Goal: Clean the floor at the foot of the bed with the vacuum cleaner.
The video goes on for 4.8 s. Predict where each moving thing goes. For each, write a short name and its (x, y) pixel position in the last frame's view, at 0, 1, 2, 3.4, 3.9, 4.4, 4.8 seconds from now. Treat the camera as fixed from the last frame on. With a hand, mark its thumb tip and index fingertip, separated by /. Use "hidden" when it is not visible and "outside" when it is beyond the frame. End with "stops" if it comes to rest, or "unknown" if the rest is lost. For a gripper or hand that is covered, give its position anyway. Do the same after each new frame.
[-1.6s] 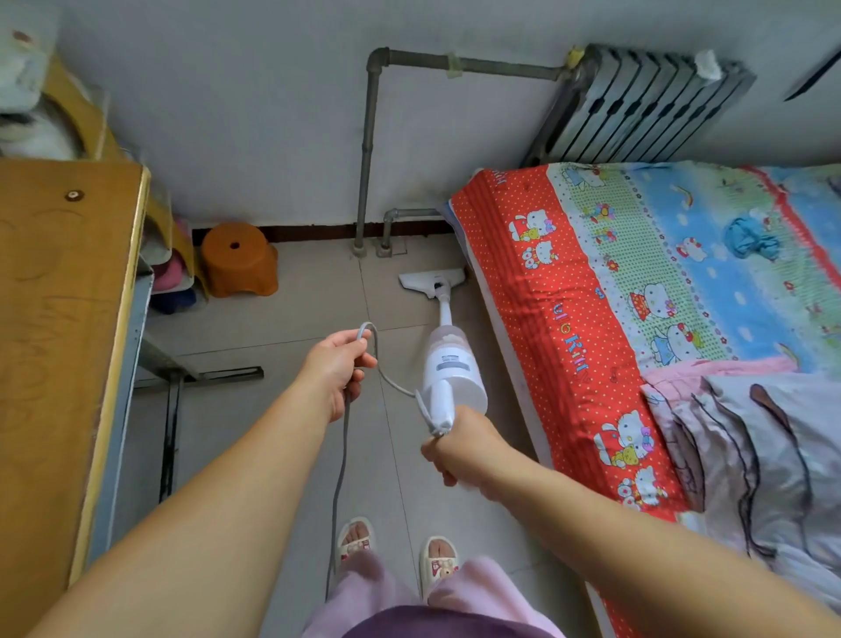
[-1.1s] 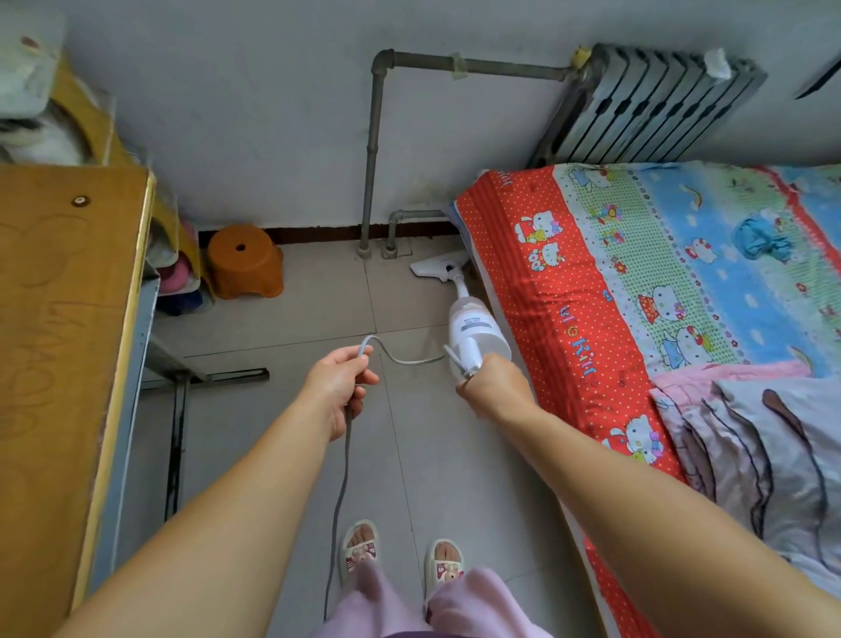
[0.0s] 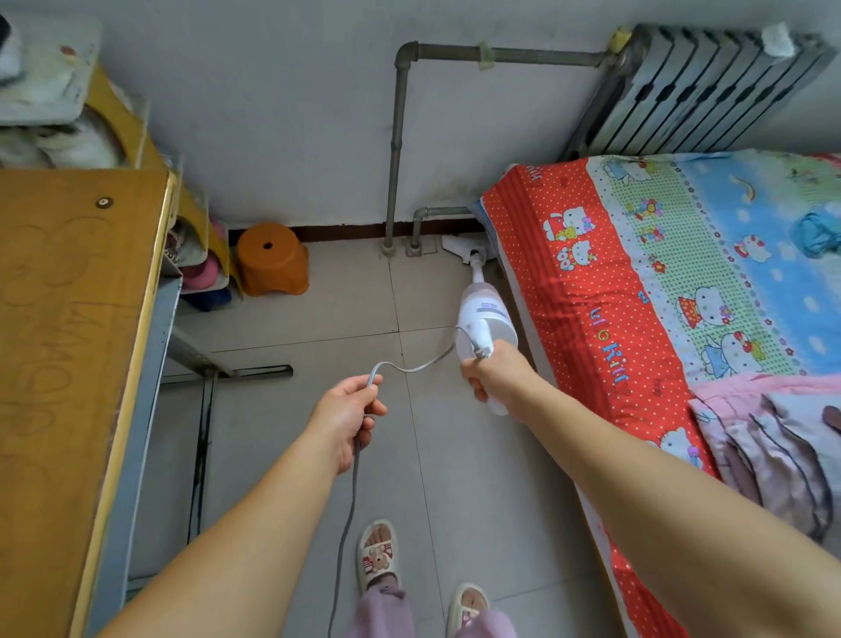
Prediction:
white stick vacuum cleaner: (484, 317) outside outside outside outside outside outside
grey power cord: (368, 388) (524, 610) outside outside outside outside outside
left hand: (369, 387)/(381, 379) (542, 567)/(560, 574) outside outside outside outside outside
right hand: (468, 372)/(474, 368) outside outside outside outside outside outside

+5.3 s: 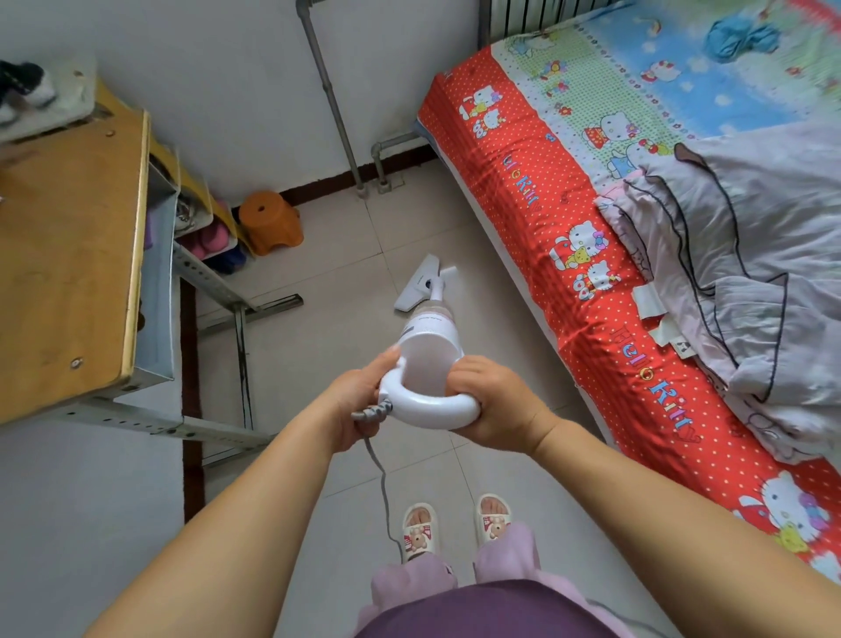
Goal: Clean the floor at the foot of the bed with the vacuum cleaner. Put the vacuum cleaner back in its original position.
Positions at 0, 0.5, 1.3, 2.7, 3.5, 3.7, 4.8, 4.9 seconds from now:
white stick vacuum cleaner: (428, 341) (361, 324) (580, 545) hidden hidden hidden hidden hidden
grey power cord: (368, 445) (324, 388) (399, 424) outside hidden hidden hidden hidden
left hand: (400, 346)/(397, 387) (336, 374)/(346, 380) (412, 402)/(426, 423) outside unknown
right hand: (443, 413)/(460, 405) (383, 308)/(399, 314) (732, 503)/(731, 510) unknown

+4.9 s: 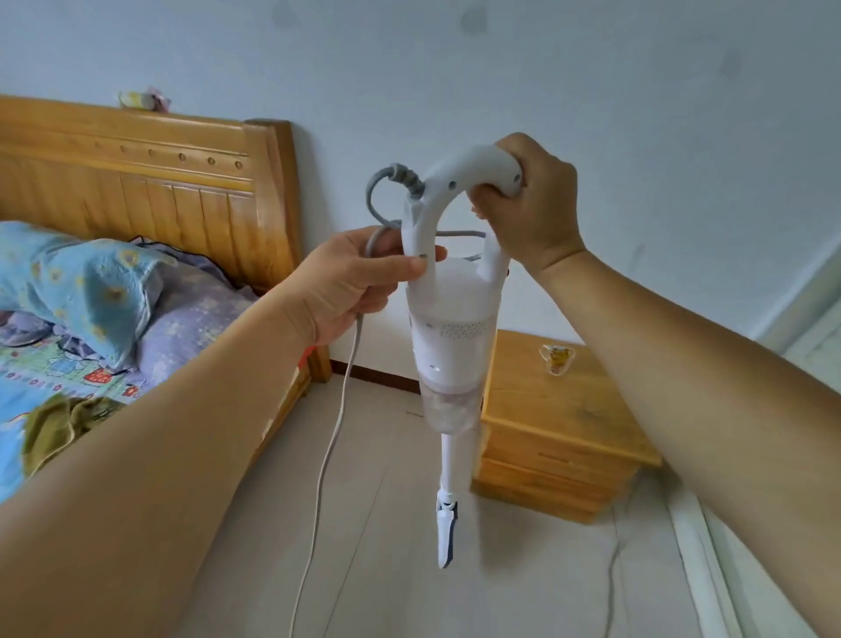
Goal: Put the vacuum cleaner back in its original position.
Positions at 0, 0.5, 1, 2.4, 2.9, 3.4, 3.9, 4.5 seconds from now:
white stick vacuum cleaner: (453, 335) (476, 233) (490, 208) (491, 202) (486, 204) (493, 204) stops
grey power cord: (361, 292) (441, 202) (471, 179) (484, 183) (480, 192) (465, 216) (472, 218) (473, 218)
left hand: (429, 268)/(441, 248) (479, 192)/(477, 175) (500, 172)/(493, 167) (507, 180)/(494, 188) (500, 189)/(495, 187) (466, 210)/(468, 211) (473, 211)/(478, 209) (472, 210)/(478, 207)
right hand: (477, 174)/(486, 170) (493, 135)/(497, 124) (492, 137)/(496, 129) (501, 146)/(494, 158) (496, 144)/(489, 160) (508, 150)/(502, 159) (513, 144)/(506, 151) (507, 147)/(501, 154)

